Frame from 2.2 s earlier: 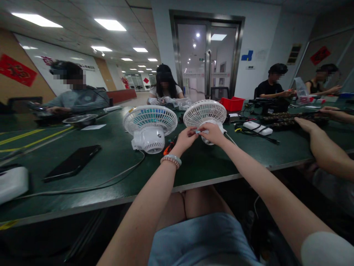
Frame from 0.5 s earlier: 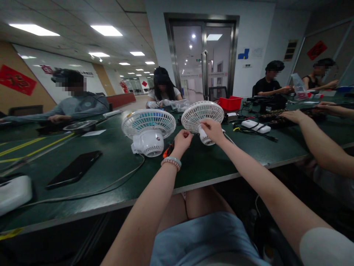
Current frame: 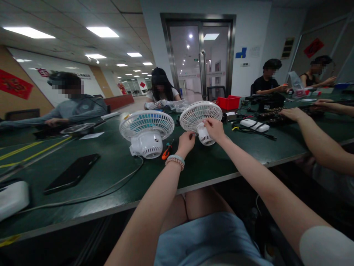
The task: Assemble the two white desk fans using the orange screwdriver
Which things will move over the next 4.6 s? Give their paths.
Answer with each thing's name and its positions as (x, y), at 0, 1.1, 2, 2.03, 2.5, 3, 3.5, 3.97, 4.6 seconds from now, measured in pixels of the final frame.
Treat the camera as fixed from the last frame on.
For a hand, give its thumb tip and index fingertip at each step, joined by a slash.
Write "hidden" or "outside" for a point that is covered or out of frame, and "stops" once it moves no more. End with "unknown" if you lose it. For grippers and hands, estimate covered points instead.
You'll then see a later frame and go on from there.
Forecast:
left hand: (195, 136)/(196, 135) (198, 136)/(199, 136) (197, 136)/(199, 134) (197, 136)/(199, 134) (197, 136)/(199, 134) (197, 136)/(199, 134) (197, 137)/(198, 134) (182, 142)/(188, 136) (186, 148)/(190, 146)
right hand: (205, 121)/(202, 123) (205, 122)/(202, 126) (201, 130)/(199, 130) (201, 130)/(199, 130) (202, 130)/(199, 131) (202, 130)/(200, 130) (198, 137)/(195, 133) stops

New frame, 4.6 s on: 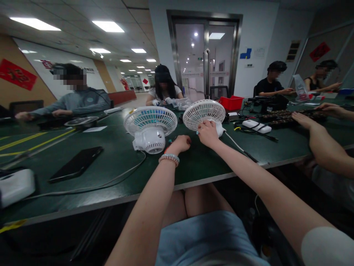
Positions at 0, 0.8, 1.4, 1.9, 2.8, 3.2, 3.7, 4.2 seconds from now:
left hand: (188, 145)/(192, 144) (193, 133)/(195, 132) (194, 133)/(197, 132) (194, 134)/(197, 132) (196, 133)/(197, 131) (193, 133)/(194, 131) (196, 147)/(201, 145) (194, 141)/(196, 140)

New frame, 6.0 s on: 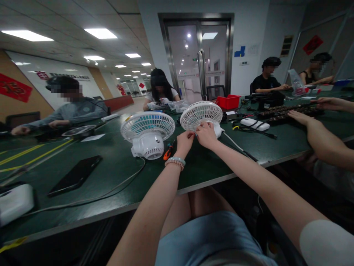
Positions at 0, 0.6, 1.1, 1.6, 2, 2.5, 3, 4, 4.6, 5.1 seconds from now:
left hand: (194, 135)/(195, 134) (193, 135)/(195, 134) (193, 135)/(196, 135) (193, 135)/(195, 135) (194, 136)/(196, 135) (195, 137)/(196, 135) (194, 139)/(197, 136) (180, 147)/(182, 141) (181, 147)/(179, 142) (179, 143)/(180, 139)

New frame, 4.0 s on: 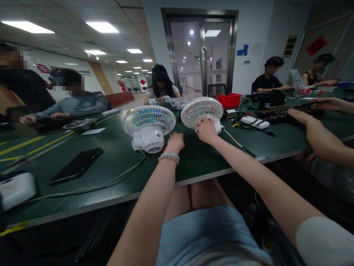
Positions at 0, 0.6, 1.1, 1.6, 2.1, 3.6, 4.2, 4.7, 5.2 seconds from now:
orange and black screwdriver: (165, 149) (164, 149) (168, 145) (183, 149) (184, 149) (181, 132) stops
left hand: (180, 143)/(182, 137) (180, 143)/(178, 139) (179, 139)/(179, 135) (185, 141)/(187, 136) (183, 141)/(184, 136) (181, 131)/(177, 132) (178, 129)/(174, 131) stops

